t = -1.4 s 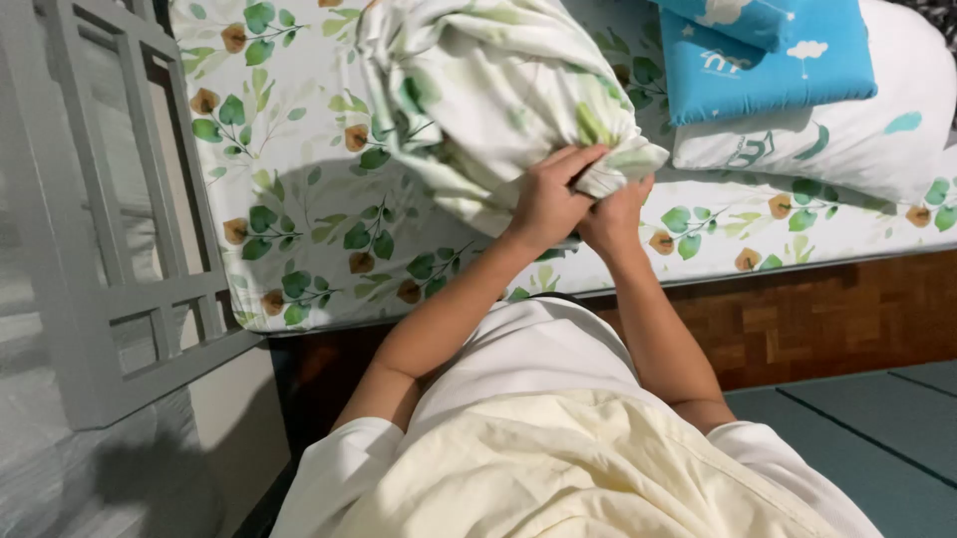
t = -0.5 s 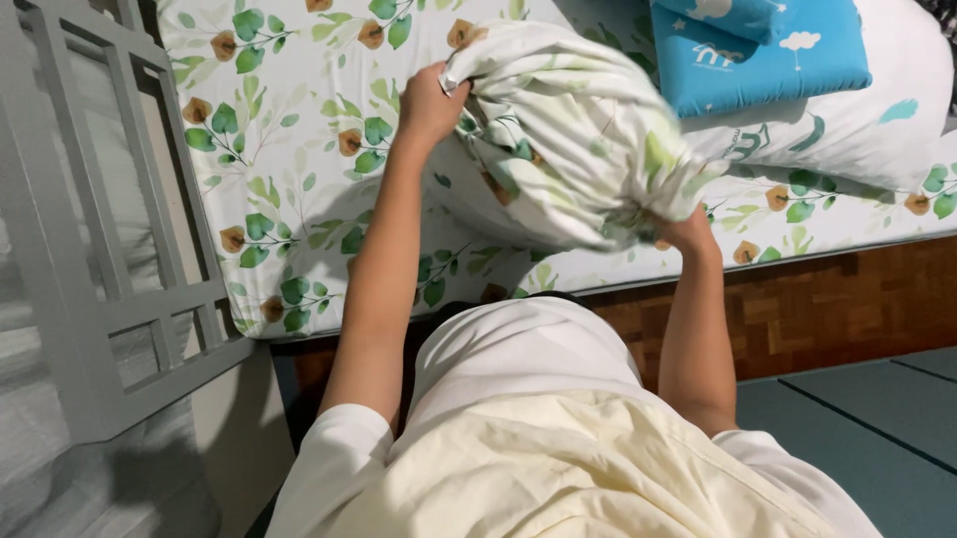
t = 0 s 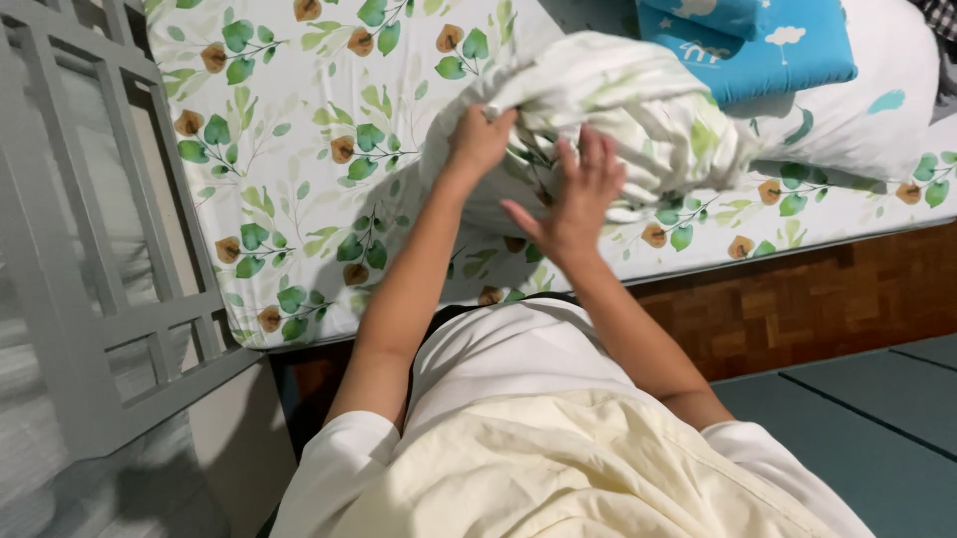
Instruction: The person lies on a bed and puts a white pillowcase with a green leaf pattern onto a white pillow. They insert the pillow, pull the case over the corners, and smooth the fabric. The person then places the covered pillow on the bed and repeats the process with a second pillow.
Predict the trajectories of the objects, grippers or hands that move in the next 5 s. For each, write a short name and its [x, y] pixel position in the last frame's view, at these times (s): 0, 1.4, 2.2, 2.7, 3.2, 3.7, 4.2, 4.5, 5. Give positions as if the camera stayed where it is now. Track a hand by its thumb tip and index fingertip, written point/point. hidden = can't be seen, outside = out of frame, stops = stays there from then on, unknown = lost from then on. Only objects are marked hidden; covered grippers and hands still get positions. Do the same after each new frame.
white pillowcase with green leaf pattern: [621, 108] [490, 38] [557, 108] [546, 145] [548, 135] [546, 153] [537, 166] [524, 166] [536, 163]
white pillow with teal feather print: hidden [629, 145] [596, 270] [584, 282] [599, 293] [602, 304] stops
left hand: [512, 112]/[499, 119] [624, 200]/[623, 196] [540, 242]/[547, 232] [530, 177]/[539, 114] [524, 165]/[509, 146] [531, 208]/[513, 198] [509, 187]/[493, 204] [526, 208]/[495, 210] [535, 222]/[513, 201]
right hand: [496, 193]/[560, 137] [610, 52]/[608, 13] [582, 133]/[576, 110] [564, 148]/[556, 132] [546, 177]/[573, 109] [565, 153]/[572, 126] [574, 197]/[568, 150] [549, 150]/[552, 147] [562, 110]/[565, 124]

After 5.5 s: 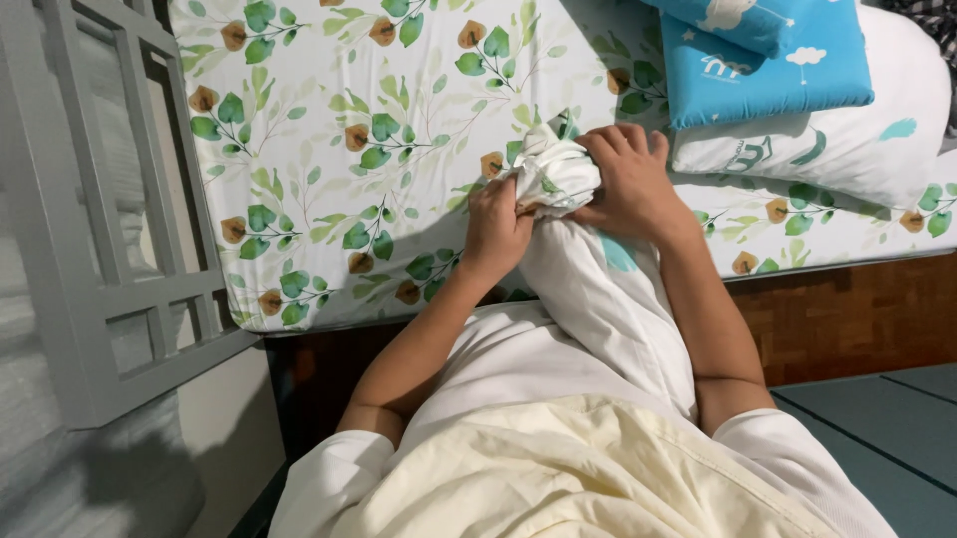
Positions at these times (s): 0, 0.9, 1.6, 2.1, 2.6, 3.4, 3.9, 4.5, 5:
white pillowcase with green leaf pattern: [553, 170] [544, 181] [549, 187] [552, 187] [527, 187] [549, 201] [539, 191] [560, 184] [550, 193]
left hand: [542, 203]/[525, 183] [542, 222]/[521, 202] [560, 240]/[535, 222] [556, 253]/[535, 231] [501, 209]/[496, 188] [562, 289]/[544, 276] [502, 204]/[504, 204] [505, 207]/[517, 228] [512, 190]/[526, 206]
right hand: [574, 210]/[580, 140] [575, 203]/[561, 147] [555, 156]/[564, 139] [572, 140]/[583, 149] [562, 235]/[554, 146] [560, 141]/[578, 154] [570, 204]/[570, 164] [572, 164]/[593, 142] [561, 193]/[559, 148]

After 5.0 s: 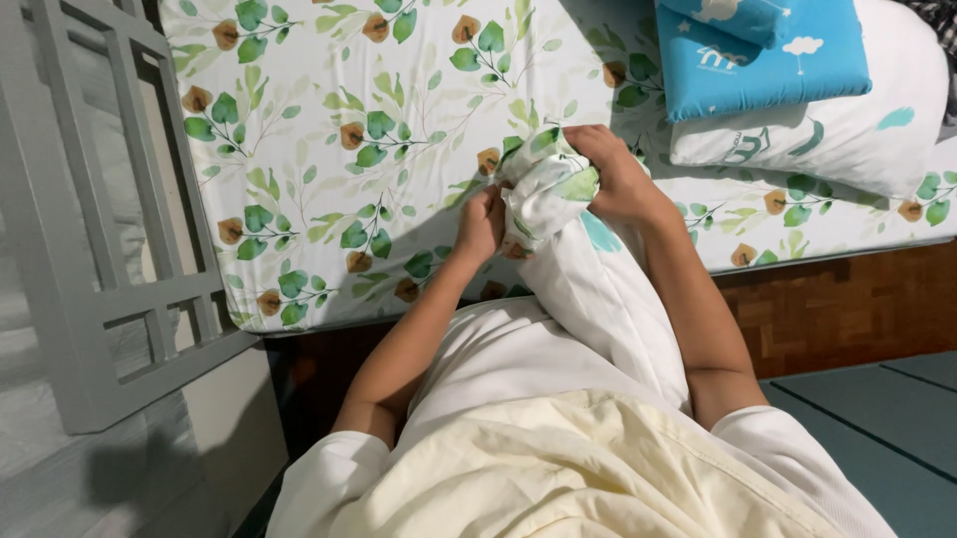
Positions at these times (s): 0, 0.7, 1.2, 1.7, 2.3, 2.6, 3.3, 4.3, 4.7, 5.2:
white pillowcase with green leaf pattern: [546, 187] [553, 173] [544, 184] [550, 179] [546, 183] [546, 183] [536, 138] [551, 134] [532, 152] [531, 169]
white pillow with teal feather print: [607, 302] [603, 291] [603, 293] [607, 295] [611, 300] [605, 297] [593, 267] [603, 266] [590, 261] [595, 273]
left hand: [508, 185]/[522, 200] [518, 211]/[504, 237] [492, 175]/[503, 182] [492, 182]/[499, 194] [504, 162]/[512, 174] [501, 188]/[519, 181] [528, 172]/[511, 164] [561, 194]/[542, 174] [550, 192]/[527, 171] [561, 232]/[526, 192]
right hand: [556, 186]/[554, 141] [588, 136]/[584, 126] [569, 194]/[569, 136] [564, 144]/[584, 126] [558, 190]/[578, 145] [552, 178]/[565, 130] [549, 131]/[565, 108] [576, 90]/[584, 99] [561, 178]/[555, 135] [569, 177]/[560, 162]

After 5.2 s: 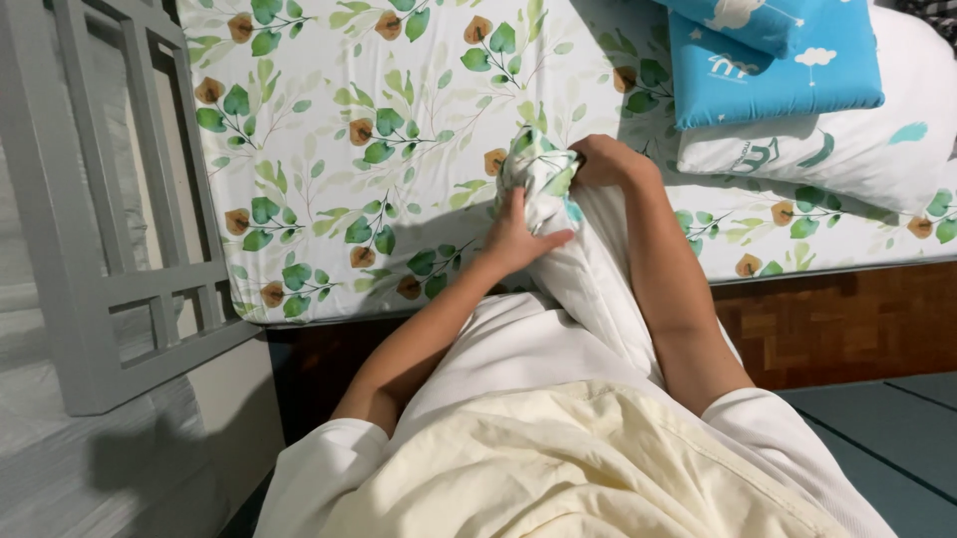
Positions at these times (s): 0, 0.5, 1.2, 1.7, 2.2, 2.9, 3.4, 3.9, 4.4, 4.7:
white pillowcase with green leaf pattern: [538, 169] [526, 177] [472, 91] [535, 7] [472, 72] [493, 122] [509, 141] [501, 151] [495, 135] [491, 130]
white pillow with teal feather print: [598, 276] [619, 290] [584, 241] [526, 230] [519, 253] [520, 276] [518, 287] [517, 283] [520, 281] [524, 278]
left hand: [565, 234]/[532, 192] [520, 223]/[517, 214] [474, 132]/[468, 116] [405, 50]/[396, 27] [457, 115]/[445, 87] [471, 179]/[468, 134] [475, 187]/[485, 175] [481, 198]/[465, 156] [491, 195]/[504, 186] [489, 199]/[490, 188]
right hand: [575, 179]/[567, 163] [644, 196]/[642, 188] [616, 177]/[617, 174] [522, 142]/[554, 160] [524, 143]/[520, 150] [527, 160]/[529, 146] [582, 178]/[575, 155] [552, 193]/[548, 170] [564, 189]/[559, 164] [571, 171]/[573, 151]

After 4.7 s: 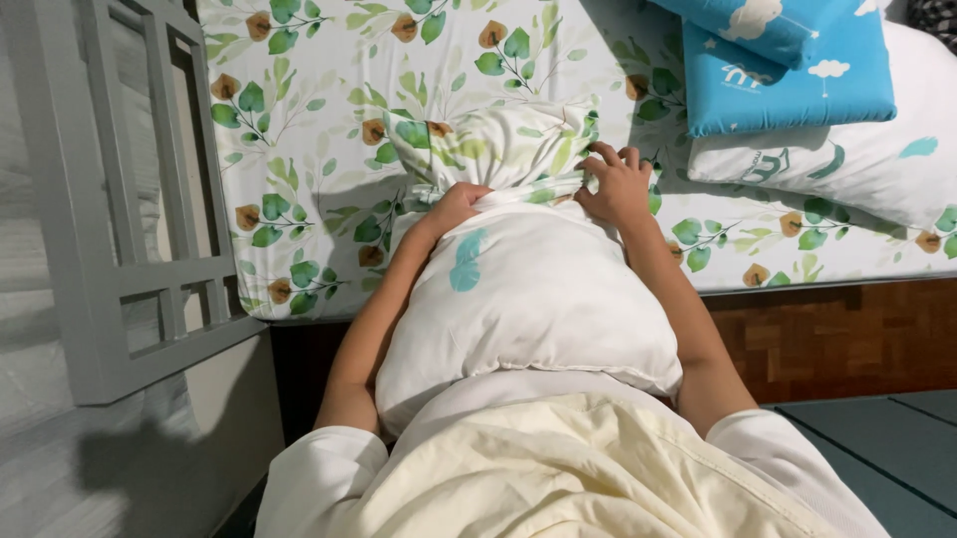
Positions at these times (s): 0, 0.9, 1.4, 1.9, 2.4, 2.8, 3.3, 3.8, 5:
white pillowcase with green leaf pattern: [501, 149] [576, 70] [555, 96] [548, 89] [551, 46] [520, 83] [487, 133] [507, 132] [548, 141]
white pillow with teal feather print: [531, 299] [553, 285] [555, 272] [549, 267] [543, 224] [515, 239] [516, 251] stops
left hand: [497, 218]/[498, 207] [561, 168]/[558, 122] [550, 187]/[551, 182] [531, 176]/[515, 149] [523, 146]/[497, 111] [504, 155]/[489, 118] [492, 197]/[501, 190] [479, 210]/[481, 187] [508, 220]/[518, 184]
right hand: [581, 193]/[584, 172] [584, 131]/[594, 115] [623, 150]/[601, 105] [607, 128]/[600, 117] [585, 67]/[588, 66] [540, 137]/[541, 133] [540, 163]/[516, 132] [542, 171]/[541, 159] [552, 209]/[551, 197]

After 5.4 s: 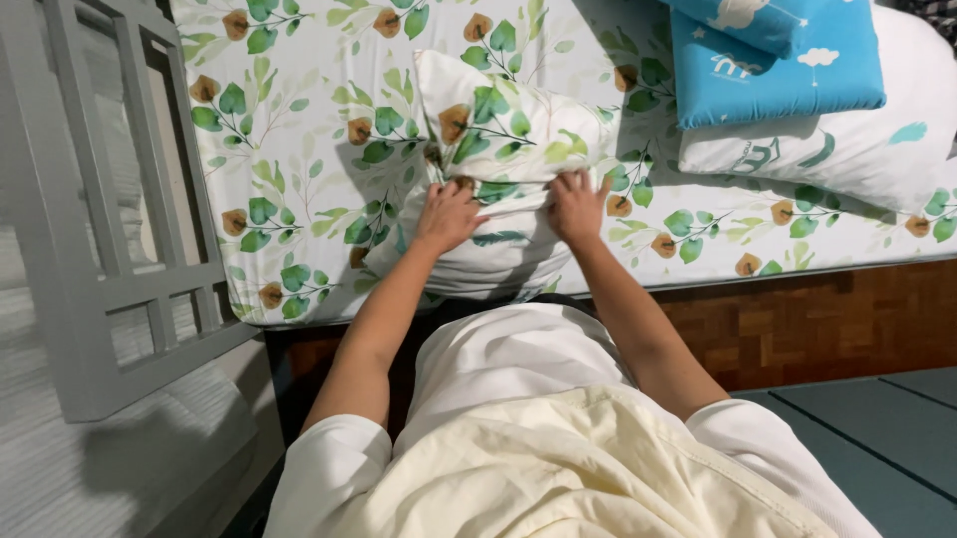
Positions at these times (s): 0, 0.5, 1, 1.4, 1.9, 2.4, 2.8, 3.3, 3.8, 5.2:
white pillowcase with green leaf pattern: [505, 134] [502, 118] [483, 126] [485, 123] [447, 116] [451, 115] [473, 42] [507, 73] [513, 116] [483, 171]
white pillow with teal feather print: [493, 251] [484, 246] [479, 250] [483, 251] [463, 244] [466, 239] [512, 204] [624, 278] [581, 297] [561, 295]
left hand: [488, 218]/[470, 217] [483, 198]/[490, 161] [470, 194]/[471, 198] [488, 220]/[483, 187] [455, 186]/[456, 179] [469, 198]/[465, 175] [461, 111]/[434, 78] [507, 152]/[487, 132] [510, 188]/[493, 145] [474, 210]/[470, 211]
right hand: [554, 204]/[552, 187] [523, 183]/[523, 177] [539, 202]/[530, 186] [535, 189]/[529, 183] [503, 200]/[503, 176] [514, 197]/[526, 204] [492, 108]/[516, 126] [495, 185]/[537, 169] [483, 201]/[527, 196] [545, 224]/[540, 204]

